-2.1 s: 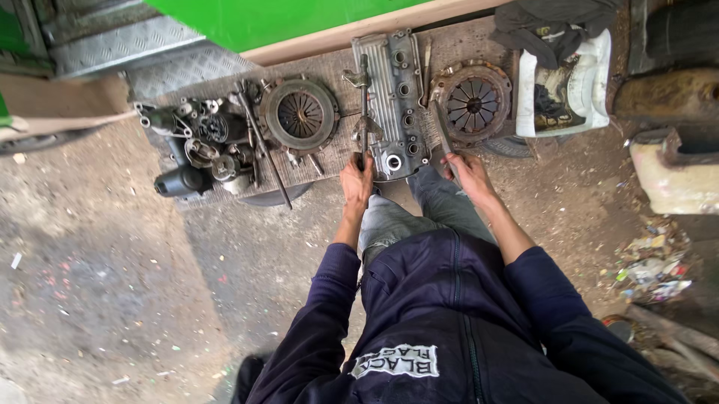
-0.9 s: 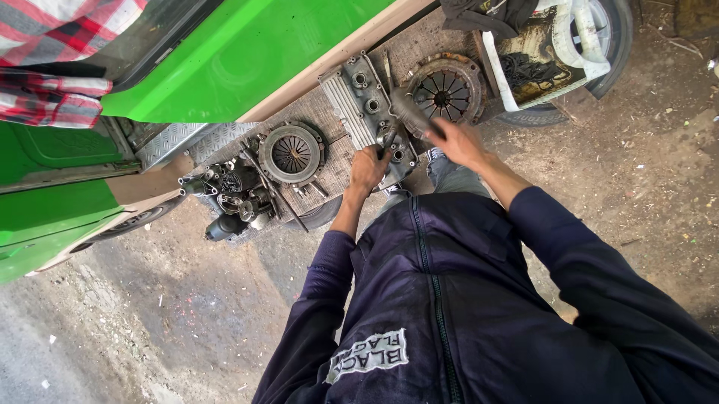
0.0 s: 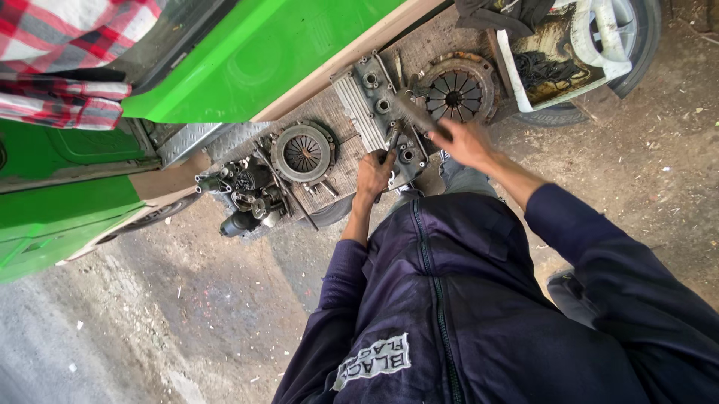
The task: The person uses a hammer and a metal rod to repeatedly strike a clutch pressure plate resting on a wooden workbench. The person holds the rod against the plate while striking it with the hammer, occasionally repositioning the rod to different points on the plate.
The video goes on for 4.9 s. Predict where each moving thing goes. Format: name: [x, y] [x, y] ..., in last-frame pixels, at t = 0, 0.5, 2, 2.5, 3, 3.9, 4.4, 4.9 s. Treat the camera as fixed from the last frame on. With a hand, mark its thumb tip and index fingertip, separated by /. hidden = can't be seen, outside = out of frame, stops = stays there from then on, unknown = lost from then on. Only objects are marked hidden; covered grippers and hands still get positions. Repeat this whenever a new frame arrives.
metal rod with fork: [395, 132] [399, 114] [414, 123] [421, 113] [421, 119] [428, 113] stops
wire brush: [419, 116] [416, 123] [471, 100] [465, 98] [436, 105] [455, 83] [451, 84] [443, 83]
left hand: [393, 151]/[389, 164] [397, 144]/[393, 152] [408, 146]/[396, 154] [419, 128]/[404, 145] [417, 133]/[410, 146] [418, 132]/[412, 144] [419, 135]/[410, 142] [420, 133]/[411, 138]
right hand: [434, 139]/[438, 129] [427, 147]/[435, 132] [470, 120]/[477, 121] [471, 120]/[473, 124] [452, 125]/[455, 120] [464, 99]/[473, 93] [463, 102]/[471, 96] [451, 98]/[456, 94]

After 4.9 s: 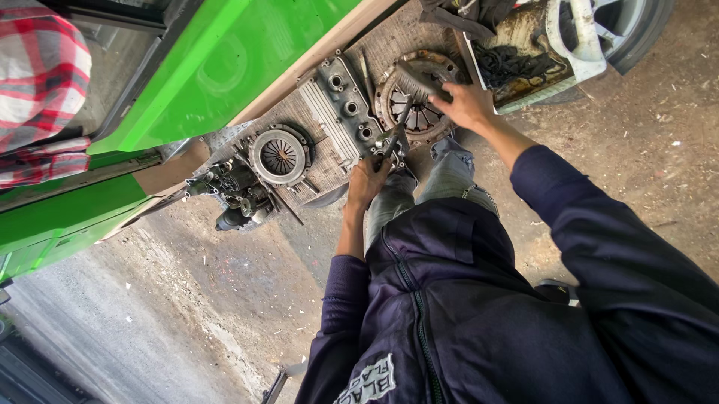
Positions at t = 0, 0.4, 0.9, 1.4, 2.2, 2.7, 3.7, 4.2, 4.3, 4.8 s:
metal rod with fork: [395, 132] [403, 131] [402, 136] [402, 138] [398, 155] [393, 152] [390, 144] [387, 148] [390, 153] [388, 147]
wire brush: [424, 83] [421, 85] [425, 80] [441, 97] [429, 102] [435, 97] [444, 99] [440, 105] [432, 111] [438, 104]
left hand: [390, 159]/[384, 160] [396, 159]/[385, 154] [397, 163]/[385, 162] [395, 164]/[383, 169] [397, 157]/[398, 168] [387, 151]/[388, 159] [383, 143]/[392, 148] stops
right hand: [432, 102]/[441, 93] [430, 103]/[440, 92] [432, 100]/[449, 95] [441, 121]/[459, 114] [437, 130]/[457, 113] [443, 126]/[460, 112] [445, 124]/[470, 110] [436, 129]/[462, 113] [433, 133]/[459, 117] [435, 130]/[464, 113]

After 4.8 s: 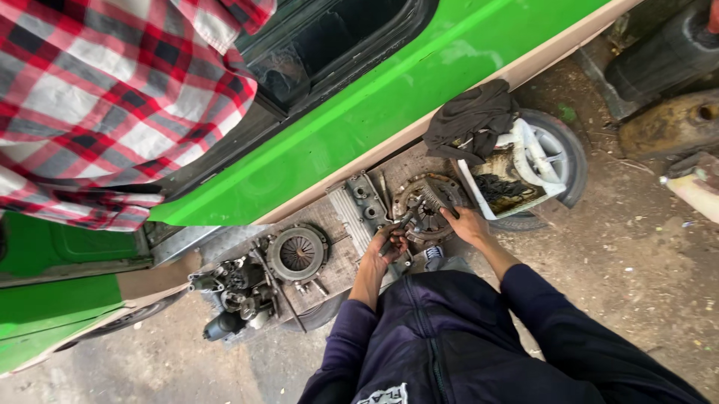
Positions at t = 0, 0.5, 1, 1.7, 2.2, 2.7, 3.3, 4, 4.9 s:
wire brush: [439, 196] [439, 199] [426, 205] [435, 196] [438, 202] [424, 207] [426, 203] [434, 200] [450, 190]
left hand: [399, 223]/[400, 228] [396, 226]/[402, 231] [396, 229]/[397, 234] [395, 229]/[402, 233] [394, 226]/[398, 230] [398, 228]/[400, 231] [408, 224]/[404, 234] [388, 238]/[390, 223] [397, 240]/[390, 241]
right hand: [440, 211]/[458, 207] [443, 214]/[460, 212] [437, 219]/[447, 214] [437, 212]/[446, 216] [445, 218]/[453, 221] [436, 220]/[444, 219] [437, 214]/[444, 217] [437, 216]/[446, 218] [446, 206]/[455, 215]

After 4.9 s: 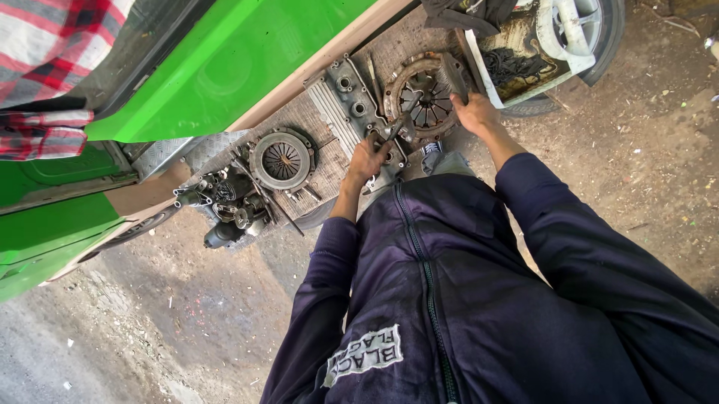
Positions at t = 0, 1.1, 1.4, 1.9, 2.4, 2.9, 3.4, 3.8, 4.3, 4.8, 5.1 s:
metal rod with fork: [397, 125] [395, 134] [394, 136] [394, 138] [389, 142] [387, 144] [398, 133] [394, 128] [397, 129] [391, 132] [395, 126]
wire brush: [454, 79] [436, 86] [436, 93] [426, 92] [419, 95] [428, 97] [427, 88] [437, 81] [448, 81] [449, 87] [437, 78]
left hand: [391, 145]/[383, 146] [389, 147]/[391, 155] [389, 148]/[393, 157] [388, 145]/[396, 156] [383, 143]/[393, 150] [381, 140]/[392, 142] [393, 140]/[395, 151] [388, 150]/[378, 141] [379, 154]/[376, 142] [383, 145]/[382, 153] [390, 145]/[380, 144]
right hand: [448, 99]/[459, 110] [439, 105]/[454, 105] [444, 107]/[457, 115] [438, 103]/[449, 112] [429, 108]/[445, 106] [435, 111]/[443, 112] [434, 110]/[445, 110] [439, 99]/[453, 105] [443, 99]/[459, 102] [447, 104]/[459, 114] [437, 98]/[454, 111]

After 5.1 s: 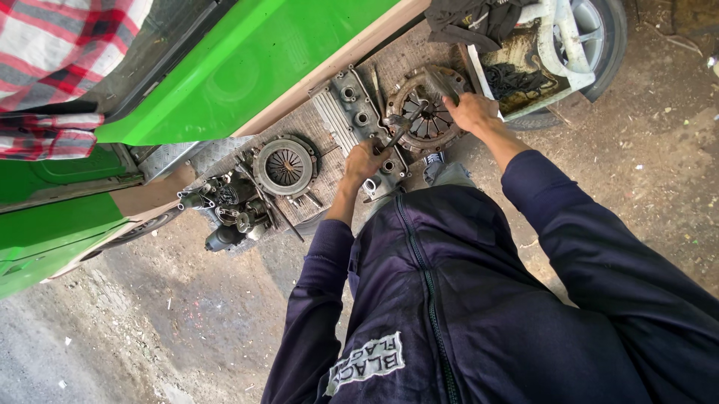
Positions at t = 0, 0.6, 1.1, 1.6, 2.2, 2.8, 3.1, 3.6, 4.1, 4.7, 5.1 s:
metal rod with fork: [399, 131] [403, 132] [404, 136] [397, 149] [392, 150] [402, 140] stops
wire brush: [440, 85] [444, 88] [464, 103] [430, 98] [434, 100] [461, 101] [436, 91] [443, 106] [444, 106] [457, 98] [441, 101]
left hand: [393, 150]/[383, 149] [395, 151]/[386, 144] [397, 148]/[393, 157] [395, 146]/[402, 156] [391, 143]/[402, 147] stops
right hand: [440, 105]/[457, 118] [445, 105]/[460, 116] [462, 119]/[472, 140] [441, 109]/[451, 117] [442, 110]/[453, 124] [456, 121]/[462, 128] [439, 109]/[451, 123] [439, 121]/[441, 144] [440, 116]/[441, 139] [443, 109]/[444, 121] [441, 106]/[436, 129]

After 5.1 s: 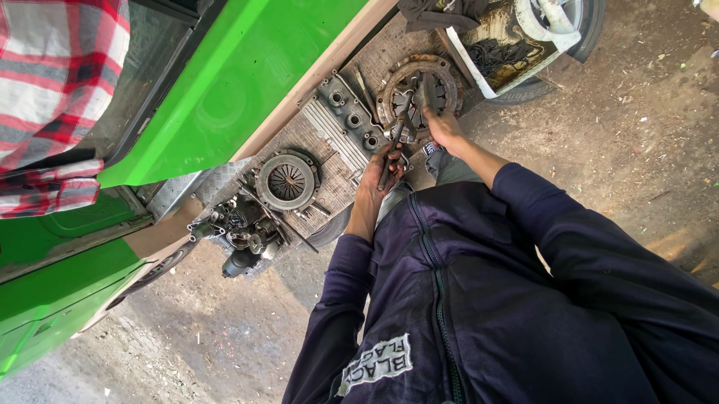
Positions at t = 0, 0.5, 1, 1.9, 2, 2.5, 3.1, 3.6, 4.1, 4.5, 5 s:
wire brush: [428, 94] [429, 69] [430, 97] [444, 79] [430, 95] [402, 80] [432, 66] [415, 95] [409, 93] [417, 95] [412, 95]
right hand: [429, 99]/[428, 124] [435, 94]/[431, 119] [428, 103]/[429, 129] [436, 96]/[435, 115] [428, 100]/[428, 122] [410, 88]/[428, 97] [432, 85]/[454, 87] [428, 104]/[440, 112] [424, 112]/[437, 119] stops

